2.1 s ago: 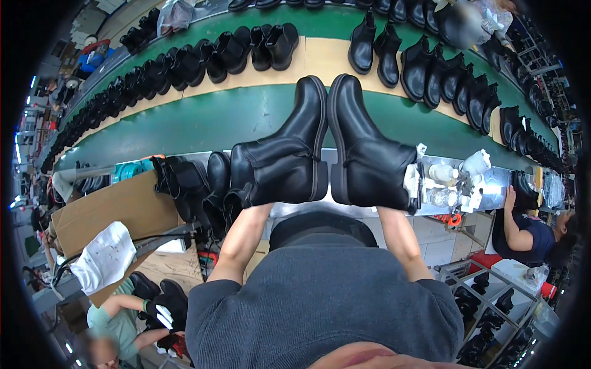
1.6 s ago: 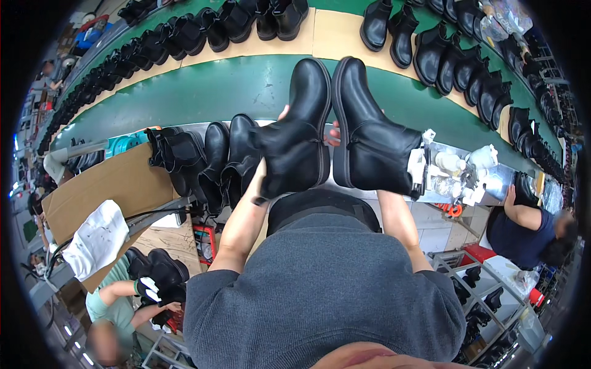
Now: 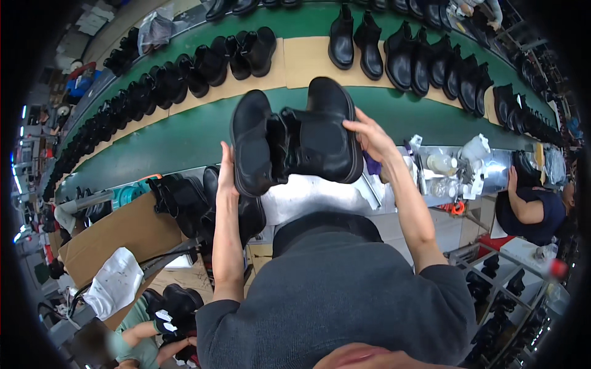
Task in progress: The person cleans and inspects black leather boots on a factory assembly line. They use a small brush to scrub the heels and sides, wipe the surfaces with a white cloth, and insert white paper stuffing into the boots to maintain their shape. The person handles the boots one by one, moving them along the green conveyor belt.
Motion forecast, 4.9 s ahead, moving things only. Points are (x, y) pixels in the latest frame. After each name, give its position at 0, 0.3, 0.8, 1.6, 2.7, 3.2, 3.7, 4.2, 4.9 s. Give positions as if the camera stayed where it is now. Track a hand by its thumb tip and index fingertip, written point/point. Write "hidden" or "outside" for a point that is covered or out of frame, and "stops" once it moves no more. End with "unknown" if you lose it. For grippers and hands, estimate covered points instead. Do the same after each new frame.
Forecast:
black leather ankle boot: (256, 146) (261, 151) (294, 153) (287, 193) (267, 221) stops
black leather ankle boot: (325, 137) (333, 130) (357, 132) (325, 151) (296, 219) stops
black boot with white paper stuffing: (159, 312) (159, 312) (159, 312) (159, 312) (201, 310) (205, 273) (206, 221) (218, 184) (233, 164)
black boot with white paper stuffing: (181, 307) (181, 307) (181, 307) (181, 307) (182, 308) (188, 248) (264, 155) (278, 139) (265, 135)
left hand: (222, 143)/(250, 136) (218, 132)/(247, 128) (279, 144)/(287, 130) (282, 162)/(268, 165) (207, 317)/(195, 306) (206, 287)/(207, 257) (210, 204)/(218, 179) (228, 170)/(243, 156) (220, 169)/(214, 143)
right hand: (346, 125)/(343, 108) (347, 121)/(337, 109) (348, 114)/(335, 116) (330, 141)/(338, 145) (176, 280)/(183, 277) (207, 218)/(211, 216) (286, 124)/(266, 126) (301, 114)/(278, 118) (294, 124)/(285, 95)

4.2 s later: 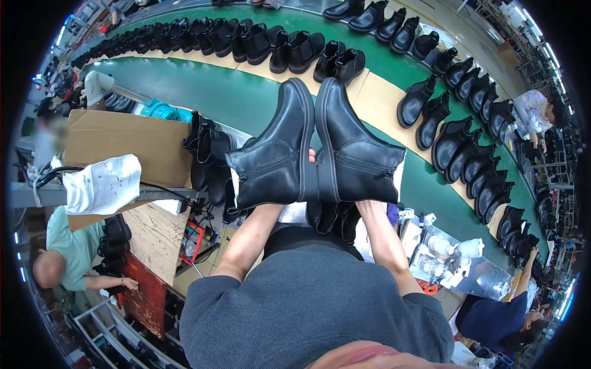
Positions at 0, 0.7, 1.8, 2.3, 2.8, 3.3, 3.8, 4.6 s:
black boot with white paper stuffing: (277, 155) (305, 148) (311, 171) (313, 175) (313, 174) (223, 200) (157, 238) (143, 193)
black boot with white paper stuffing: (353, 152) (349, 144) (353, 169) (357, 177) (359, 172) (358, 161) (349, 157) (288, 176)
left hand: (286, 150)/(306, 146) (286, 144)/(287, 119) (301, 143)/(298, 139) (306, 139)/(297, 150) (321, 166)/(300, 134) (206, 203)/(213, 182) (139, 229)/(136, 229) (137, 172)/(134, 169)
right hand: (373, 144)/(352, 136) (371, 149)/(368, 122) (369, 165)/(366, 145) (371, 175)/(368, 153) (373, 165)/(360, 154) (371, 166)/(355, 164) (316, 159)/(307, 158) (262, 166)/(261, 163)

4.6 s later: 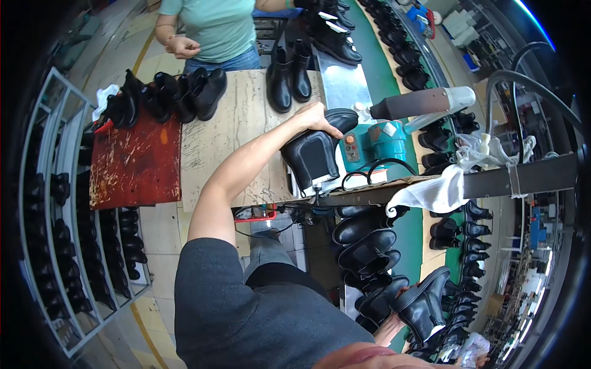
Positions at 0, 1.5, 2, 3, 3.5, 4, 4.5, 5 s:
black boot with white paper stuffing: (314, 152) (439, 332) (433, 340) (420, 334) (442, 325) (451, 308) (452, 271) (455, 264)
black boot with white paper stuffing: (423, 303) (454, 286) (454, 286) (454, 286) (454, 286) (454, 286) (444, 262) (446, 282)
left hand: (337, 138)/(321, 118) (410, 315)/(408, 291) (402, 334)/(401, 312) (389, 335)/(383, 317) (421, 312)/(419, 301) (443, 286)/(435, 284) (444, 245)/(439, 255) (454, 248)/(450, 252)
right hand: (412, 278)/(404, 270) (446, 289)/(448, 287) (410, 321)/(398, 319) (396, 331)/(382, 332) (431, 312)/(424, 304) (452, 292)/(450, 282) (421, 257)/(443, 256) (431, 285)/(427, 284)

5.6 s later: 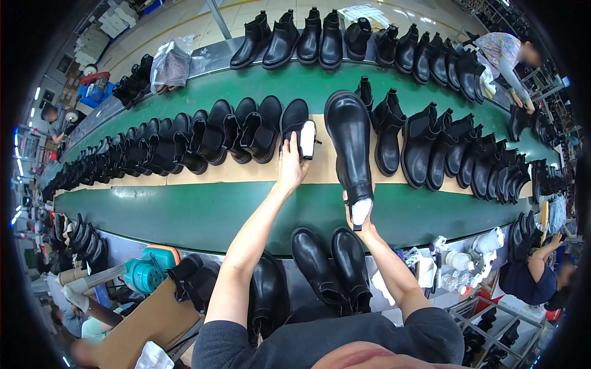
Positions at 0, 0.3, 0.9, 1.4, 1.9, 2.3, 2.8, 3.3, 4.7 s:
black leather ankle boot: (319, 268) (319, 268) (319, 268) (321, 266) (347, 275) (317, 243) (317, 240) (326, 248) (299, 287)
black leather ankle boot: (352, 268) (352, 268) (352, 268) (356, 265) (371, 310) (356, 249) (355, 243) (364, 252) (334, 288)
black boot with white paper stuffing: (297, 131) (291, 126) (294, 153) stops
black boot with white paper stuffing: (352, 152) (343, 142) (319, 149) stops
left hand: (305, 159)/(291, 133) (291, 140)/(281, 131) (287, 244)/(282, 238) (320, 266)/(313, 260) (325, 307)/(316, 266) (294, 272)/(315, 262) (298, 273)/(318, 261) (306, 277)/(325, 267) (289, 305)/(318, 295)
right hand: (341, 195)/(364, 171) (339, 175)/(339, 174) (373, 235)/(370, 230) (366, 261)/(360, 260) (390, 273)/(372, 264) (381, 258)/(364, 255) (381, 248)/(363, 252) (386, 256)/(373, 257) (389, 285)/(392, 281)

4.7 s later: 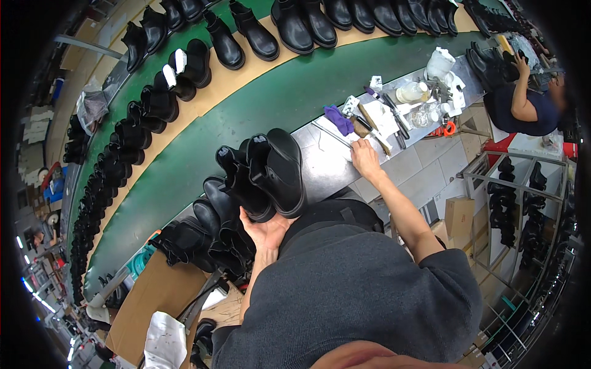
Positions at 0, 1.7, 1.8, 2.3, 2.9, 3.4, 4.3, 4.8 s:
black leather ankle boot: (245, 187) (249, 176) stops
black leather ankle boot: (282, 173) (272, 140) (270, 135) (280, 132) (293, 130) (312, 131) (288, 138) (287, 129)
white cloth: (380, 118) (335, 128) (333, 140) (372, 137) (409, 142) (429, 128) (331, 153) (330, 149)
left hand: (241, 207)/(269, 187) (265, 159)/(266, 149) (257, 157)/(261, 146) (274, 161)/(251, 145) (284, 158)/(257, 122) (310, 161)/(266, 120) (326, 161)/(262, 127) (325, 160)/(259, 124)
right hand: (353, 152)/(354, 147) (346, 143)/(345, 139) (347, 139)/(346, 138) (384, 144)/(375, 139) (414, 129)/(417, 119) (430, 107)/(429, 101) (330, 148)/(314, 122) (328, 145)/(311, 119)

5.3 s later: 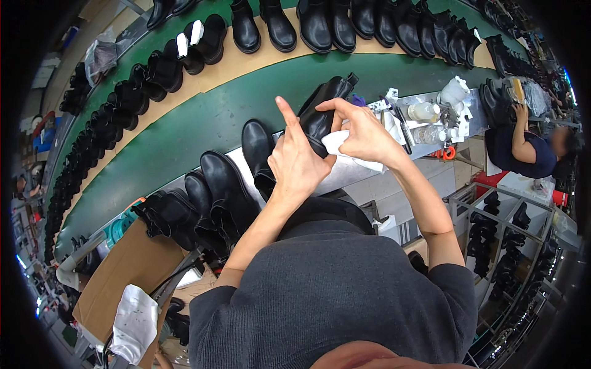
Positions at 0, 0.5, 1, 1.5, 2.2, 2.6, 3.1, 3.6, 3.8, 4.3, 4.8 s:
black leather ankle boot: (259, 157) (259, 157) (259, 157) (264, 168) (284, 149) (291, 143) (285, 142) (285, 149) (281, 151) (281, 151) (273, 147)
black leather ankle boot: (321, 111) (320, 113) (315, 133) (314, 176) stops
white cloth: (342, 145) (328, 134) (335, 183) (355, 204) (319, 158) (323, 153) (318, 153) (319, 154) (309, 153) (309, 151) (305, 152)
left hand: (327, 152)/(271, 100) (322, 146)/(260, 100) (293, 185)/(270, 152) (288, 198)/(254, 179) (302, 171)/(258, 150) (309, 167)/(266, 145) (309, 168)/(264, 146) (309, 172)/(266, 147) (312, 173)/(265, 148) (322, 171)/(272, 149) (304, 169)/(257, 150)
right hand: (337, 141)/(321, 111) (325, 127)/(314, 107) (340, 183)/(325, 168) (343, 196)/(331, 194) (313, 153)/(292, 131) (314, 149)/(300, 127) (310, 150)/(297, 128) (314, 153)/(302, 130) (307, 151)/(305, 128) (309, 147)/(308, 124) (303, 152)/(287, 127)

